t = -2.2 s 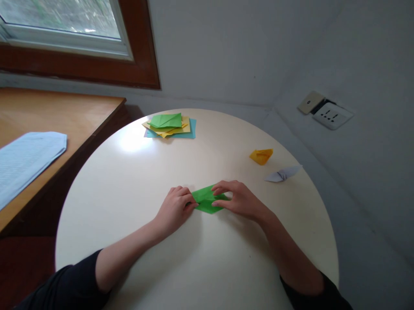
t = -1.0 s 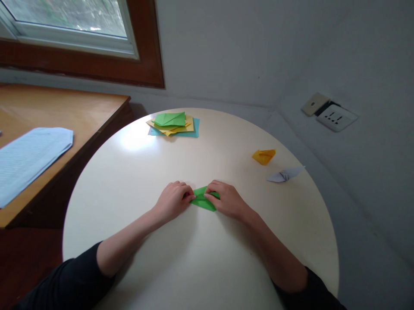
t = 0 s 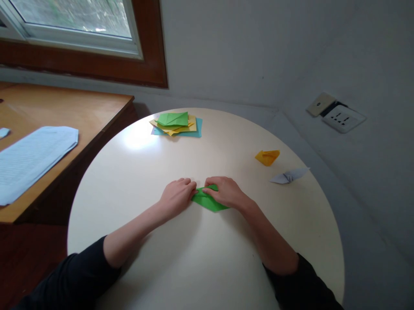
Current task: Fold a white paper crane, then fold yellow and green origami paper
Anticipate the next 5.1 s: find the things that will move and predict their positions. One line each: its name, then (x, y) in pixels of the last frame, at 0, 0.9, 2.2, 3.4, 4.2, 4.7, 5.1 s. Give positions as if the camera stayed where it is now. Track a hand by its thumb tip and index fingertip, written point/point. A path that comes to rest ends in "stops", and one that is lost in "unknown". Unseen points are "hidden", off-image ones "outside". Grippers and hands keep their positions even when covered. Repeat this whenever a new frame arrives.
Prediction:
green paper airplane: (208, 198) (210, 198) (211, 198) (214, 192) (211, 197) stops
left hand: (195, 190)/(191, 195) (212, 226)/(207, 200) (210, 215)/(205, 194) (206, 214)/(207, 194) (208, 213)/(205, 195) (197, 204)/(202, 190) (198, 200)/(202, 190)
right hand: (205, 190)/(206, 192) (206, 190)/(206, 193) (211, 190)/(212, 185) (198, 206)/(197, 189) (218, 207)/(216, 190) (217, 208)/(217, 189) (211, 209)/(213, 191)

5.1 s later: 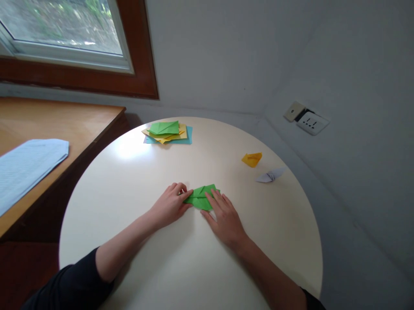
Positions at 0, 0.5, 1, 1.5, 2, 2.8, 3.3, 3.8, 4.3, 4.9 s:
green paper airplane: (201, 197) (201, 197) (200, 193) (193, 199) (170, 224) (184, 201) (187, 198) (190, 199) stops
left hand: (191, 203)/(194, 193) (193, 205)/(195, 193) (191, 193)/(187, 197) (184, 181)/(182, 171) (199, 208)/(206, 194) (179, 189)/(182, 184) (194, 211)/(194, 210) (190, 205)/(191, 209) (193, 197)/(189, 203) (192, 199)/(186, 203)
right hand: (203, 211)/(204, 193) (210, 201)/(204, 195) (210, 196)/(208, 197) (217, 200)/(206, 194) (200, 212)/(194, 209) (211, 200)/(205, 202) (208, 202)/(205, 208) (206, 204)/(204, 206) (207, 199)/(208, 204) (206, 198)/(209, 203)

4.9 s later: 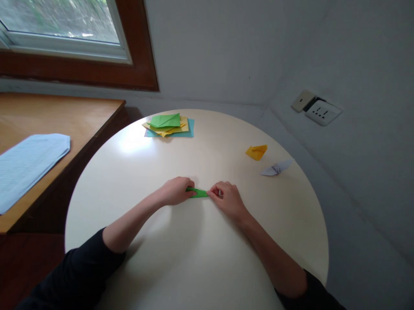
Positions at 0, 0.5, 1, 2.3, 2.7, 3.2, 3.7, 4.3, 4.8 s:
green paper airplane: (193, 192) (189, 195) (185, 197) (187, 199) (187, 199) (187, 199) (186, 194) stops
left hand: (195, 193)/(188, 196) (189, 196)/(181, 198) (173, 205)/(166, 200) (204, 223)/(199, 196) (205, 222)/(201, 196) (203, 221)/(200, 197) (202, 215)/(199, 192) (195, 204)/(197, 191) (179, 183)/(182, 182)
right hand: (208, 192)/(212, 197) (208, 193)/(211, 197) (208, 193)/(211, 197) (206, 194)/(211, 197) (207, 194)/(211, 197) (215, 188)/(217, 194) (202, 206)/(197, 192) (197, 205)/(195, 192) (195, 205)/(192, 193)

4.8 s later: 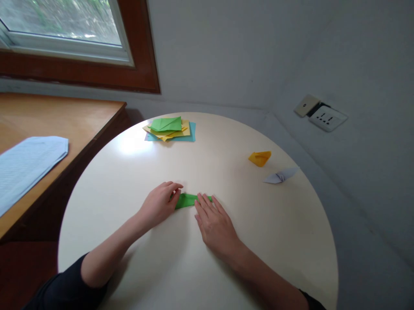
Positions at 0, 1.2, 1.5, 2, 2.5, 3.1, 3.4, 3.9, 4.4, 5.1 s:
green paper airplane: (188, 201) (198, 196) (199, 199) (199, 197) (199, 197) (199, 197) (200, 197) (199, 196) (199, 195) (194, 184)
left hand: (180, 191)/(183, 190) (170, 183)/(175, 185) (171, 183)/(175, 185) (174, 185)/(177, 188) (192, 200)/(192, 185) (190, 204)/(189, 180) (184, 209)/(184, 179) (183, 194)/(185, 193) (181, 191)/(182, 193) (182, 187)/(182, 189)
right hand: (197, 215)/(194, 201) (201, 212)/(200, 198) (203, 209)/(202, 198) (198, 215)/(195, 202) (196, 216)/(198, 195) (198, 214)/(201, 192) (200, 213)/(202, 192) (199, 215)/(202, 195) (199, 215)/(201, 197) (207, 209)/(203, 196)

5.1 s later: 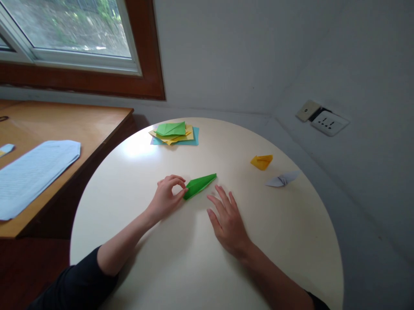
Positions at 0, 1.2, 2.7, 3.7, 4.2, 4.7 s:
green paper airplane: (197, 185) (202, 198) (200, 197) (184, 166) stops
left hand: (186, 188)/(186, 191) (188, 196)/(189, 193) (186, 194)/(183, 197) (176, 181)/(176, 181) stops
right hand: (210, 210)/(206, 197) (223, 199)/(219, 199) (225, 201)/(223, 202) (235, 190)/(230, 188) stops

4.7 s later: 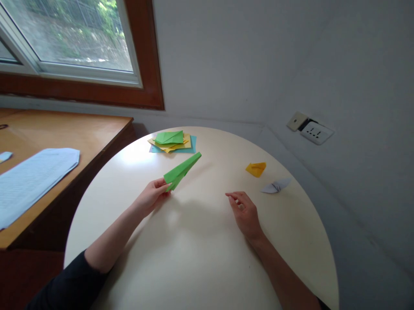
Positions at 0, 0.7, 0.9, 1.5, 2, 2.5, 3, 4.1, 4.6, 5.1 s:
green paper airplane: (180, 171) (193, 196) (193, 196) (194, 196) (194, 197) (204, 186) (198, 191) (197, 191) stops
left hand: (175, 185)/(174, 185) (177, 188)/(169, 164) (169, 179)/(160, 161) (175, 184)/(172, 183) (174, 183)/(171, 185) (198, 199)/(198, 199) (207, 211)/(204, 211) (203, 209)/(203, 214) stops
right hand: (230, 197)/(225, 196) (231, 197)/(225, 195) (231, 197)/(226, 195) (211, 203)/(208, 200) (213, 204)/(210, 206) (207, 212)/(205, 211) (201, 212)/(199, 212) (209, 204)/(203, 207) (204, 208)/(202, 208) (202, 212)/(199, 207)

